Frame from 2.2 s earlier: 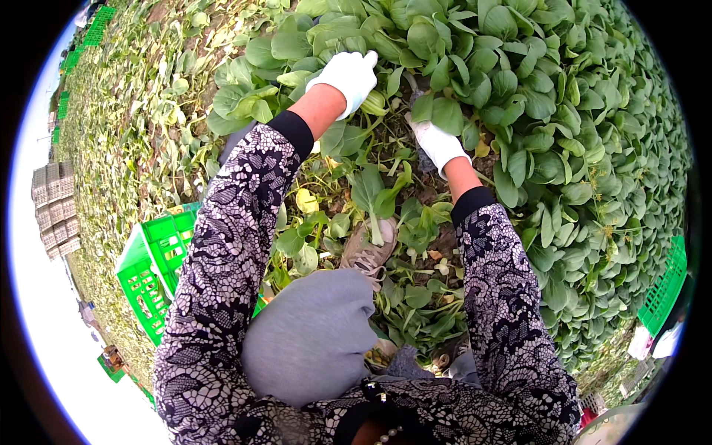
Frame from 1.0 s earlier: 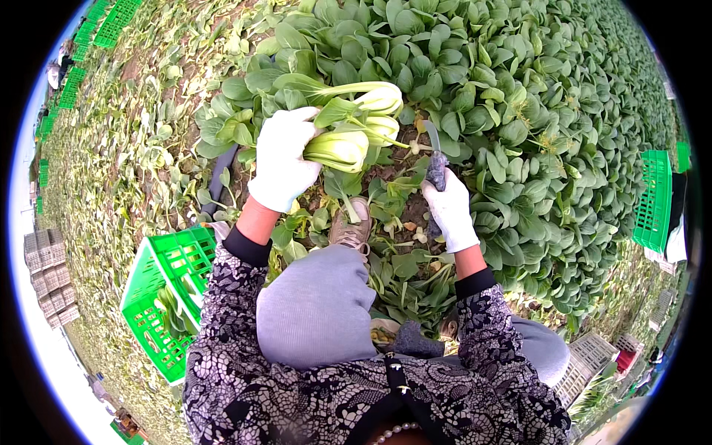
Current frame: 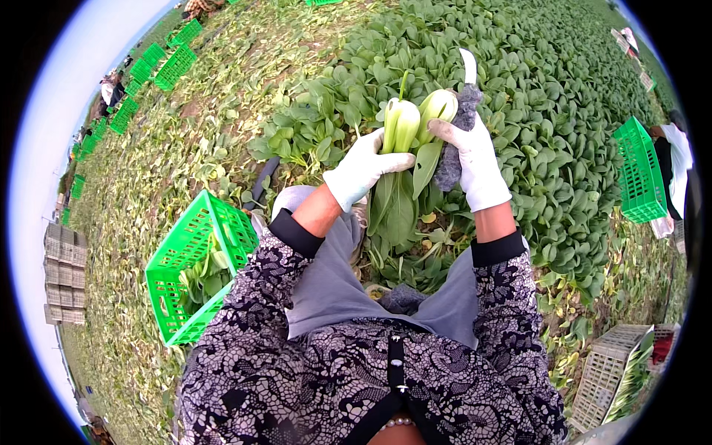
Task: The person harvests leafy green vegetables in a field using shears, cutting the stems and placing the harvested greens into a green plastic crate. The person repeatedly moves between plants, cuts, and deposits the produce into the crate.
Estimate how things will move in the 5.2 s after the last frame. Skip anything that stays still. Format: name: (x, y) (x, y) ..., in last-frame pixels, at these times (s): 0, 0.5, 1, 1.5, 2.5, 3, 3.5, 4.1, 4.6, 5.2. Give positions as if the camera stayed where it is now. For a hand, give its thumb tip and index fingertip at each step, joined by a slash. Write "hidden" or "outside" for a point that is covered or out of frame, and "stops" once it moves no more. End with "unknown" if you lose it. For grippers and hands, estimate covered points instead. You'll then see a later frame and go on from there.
curved knife with cloth-wrapped handle: (467, 102) (449, 99) (425, 94) (414, 106) hidden hidden (404, 186) (403, 206) (462, 211) (640, 243)
green plastic crate: (204, 267) (204, 267) (204, 267) (204, 267) (204, 267) (204, 267) (204, 267) (232, 240) (306, 213) hidden
bunch of bok choy: (409, 139) (390, 130) (389, 129) (397, 154) (201, 249) (224, 253) (221, 250) hidden hidden hidden
left hand: (410, 157)/(410, 136) (389, 141)/(388, 120) (394, 144)/(375, 110) (407, 150)/(398, 113) (207, 248)/(193, 252) (221, 242)/(209, 250) (225, 240)/(207, 240) (245, 189)/(244, 193) (296, 143)/(295, 143) (373, 107)/(377, 94)
right hand: (432, 123)/(444, 96) (420, 117)/(424, 105) (410, 108)/(415, 91) (408, 122)/(396, 120) (428, 192)/(431, 191) (424, 218)/(426, 218) (408, 214)/(408, 213) (396, 217)/(398, 221) (445, 217)/(446, 219) (635, 240)/(626, 226)

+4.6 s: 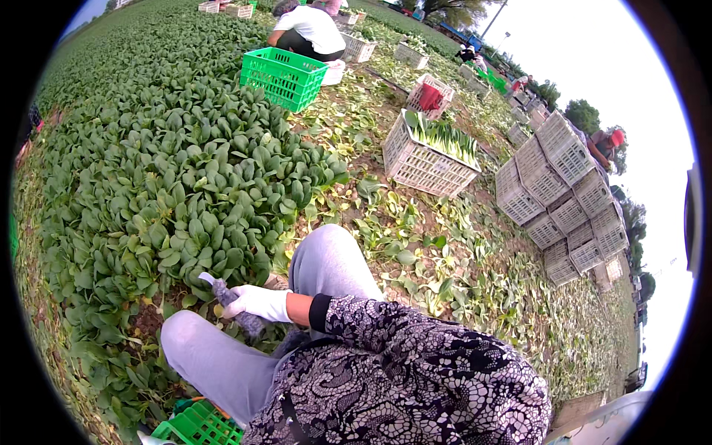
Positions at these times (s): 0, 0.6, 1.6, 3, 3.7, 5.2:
curved knife with cloth-wrapped handle: (226, 296) (327, 146) (308, 232) (297, 229) (294, 235) (297, 240)
bunch of bok choy: hidden hidden hidden (280, 216) (275, 217) (302, 241)
left hand: (130, 407)/(130, 407) (118, 335)/(107, 322) (311, 236)/(312, 233) (275, 219)/(275, 213) (274, 222)/(268, 216) (293, 245)/(292, 240)
right hand: (227, 316)/(228, 312) (320, 153)/(305, 156) (307, 239)/(310, 240) (297, 237)/(302, 241) (295, 241)/(299, 244) (300, 251)/(300, 250)

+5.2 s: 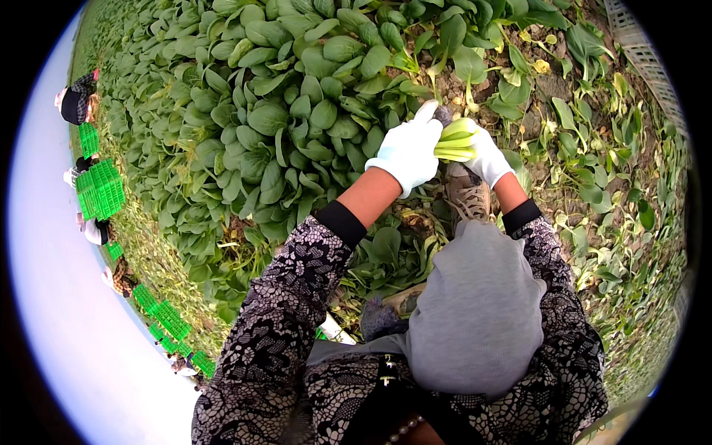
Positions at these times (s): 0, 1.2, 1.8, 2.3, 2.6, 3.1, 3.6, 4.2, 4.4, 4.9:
curved knife with cloth-wrapped handle: (444, 115) (423, 106) (461, 117) (455, 122) (415, 116) (405, 127) (406, 129) (399, 130) (408, 131) (410, 129)
bunch of bok choy: (447, 142) (384, 118) (419, 182) (421, 161) (416, 136) (379, 133) (380, 146) (373, 140) stops
left hand: (428, 151)/(427, 137) (368, 128)/(371, 113) (397, 192)/(416, 171) (412, 174)/(412, 150) (394, 147)/(394, 133) (362, 143)/(362, 135) (361, 153)/(361, 147) (359, 153)/(358, 147) (358, 154)/(358, 149) (357, 159)/(358, 153)
right hand: (446, 141)/(448, 134) (430, 124)/(440, 120) (448, 130)/(444, 128) (446, 143)/(440, 132) (423, 144)/(428, 138) (409, 146)/(420, 141) (416, 146)/(425, 140) (416, 144)/(420, 138) (420, 147)/(425, 140) (423, 143)/(428, 136)

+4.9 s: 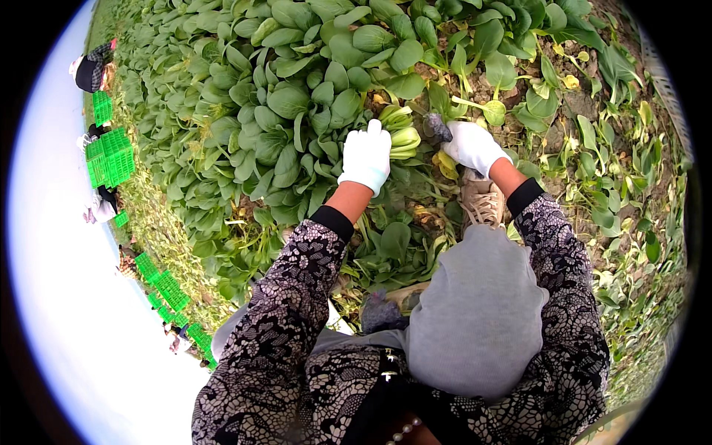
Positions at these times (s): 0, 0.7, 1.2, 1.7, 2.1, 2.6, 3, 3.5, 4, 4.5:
curved knife with cloth-wrapped handle: (436, 126) (399, 119) (224, 313) (222, 291) (214, 275) (209, 256) (223, 196) (247, 193) (413, 123) (392, 136)
bunch of bok choy: (396, 133) (345, 197) (263, 289) (272, 283) (265, 275) (256, 269) (228, 356) (301, 316) hidden hidden
left hand: (379, 149)/(381, 143) (354, 223)/(342, 187) (279, 275)/(259, 250) (277, 272)/(259, 246) (271, 275)/(249, 245) (266, 291)/(247, 261) (229, 356)/(222, 350) (294, 312)/(300, 312) (225, 325)/(226, 323) (375, 180)/(370, 151)
right hand: (448, 143)/(453, 135) (389, 166)/(380, 136) (261, 327)/(251, 302) (247, 308)/(239, 281) (238, 291)/(227, 262) (225, 271)/(215, 240) (231, 220)/(233, 181) (262, 222)/(261, 176) (417, 150)/(430, 135) (385, 161)/(395, 143)

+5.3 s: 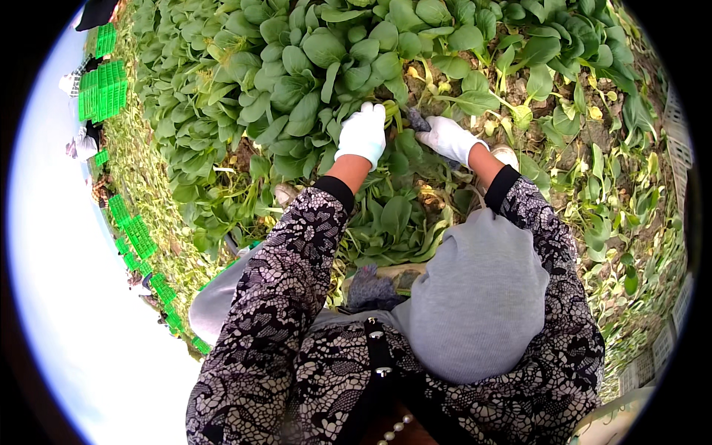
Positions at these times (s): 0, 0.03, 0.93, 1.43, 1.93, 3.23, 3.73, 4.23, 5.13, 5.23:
curved knife with cloth-wrapped handle: (416, 119) (417, 123) (419, 131) (418, 156) (394, 134) (437, 87) (256, 140) (275, 141) (241, 213) (237, 188)
bunch of bok choy: (384, 115) (384, 116) (391, 133) (383, 141) (371, 150) (354, 150) (292, 165) (279, 141) (282, 192) (264, 188)
left hand: (375, 126)/(374, 118) (375, 127)/(375, 120) (377, 148)/(377, 138) (365, 140)/(365, 122) (354, 149)/(352, 141) (352, 180)/(338, 149) (303, 180)/(273, 155) (280, 176)/(252, 145) (306, 205)/(281, 172) (270, 222)/(251, 191)
right hand: (421, 138)/(432, 136) (420, 139)/(432, 138) (426, 148)/(436, 141) (432, 168)/(437, 162) (406, 149)/(412, 140) (427, 118)/(433, 96) (274, 190)/(288, 144) (274, 200)/(291, 148) (254, 261)/(250, 218) (245, 233)/(244, 185)

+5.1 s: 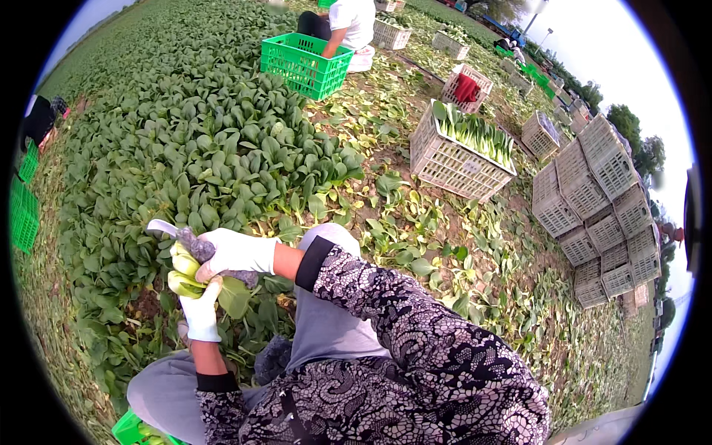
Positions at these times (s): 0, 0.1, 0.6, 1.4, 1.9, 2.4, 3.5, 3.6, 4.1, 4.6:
curved knife with cloth-wrapped handle: (197, 246) (193, 236) (216, 253) (258, 236) (247, 218) (280, 187) (232, 277) (231, 277) (234, 285) (232, 282)
bunch of bok choy: (198, 280) (185, 281) outside outside outside hidden hidden hidden hidden hidden
left hand: (217, 279)/(199, 261) (199, 282)/(183, 268) outside outside outside outside (200, 298)/(196, 286) (200, 295)/(196, 286) (204, 295)/(201, 288) (195, 292)/(179, 284)
right hand: (202, 280)/(195, 261) (195, 264)/(188, 249) (222, 264)/(219, 257) (257, 247)/(258, 245) (249, 229)/(249, 226) (289, 197)/(288, 195) (239, 286)/(243, 282) (237, 283)/(240, 280) (240, 295)/(244, 294) (243, 291)/(245, 286)

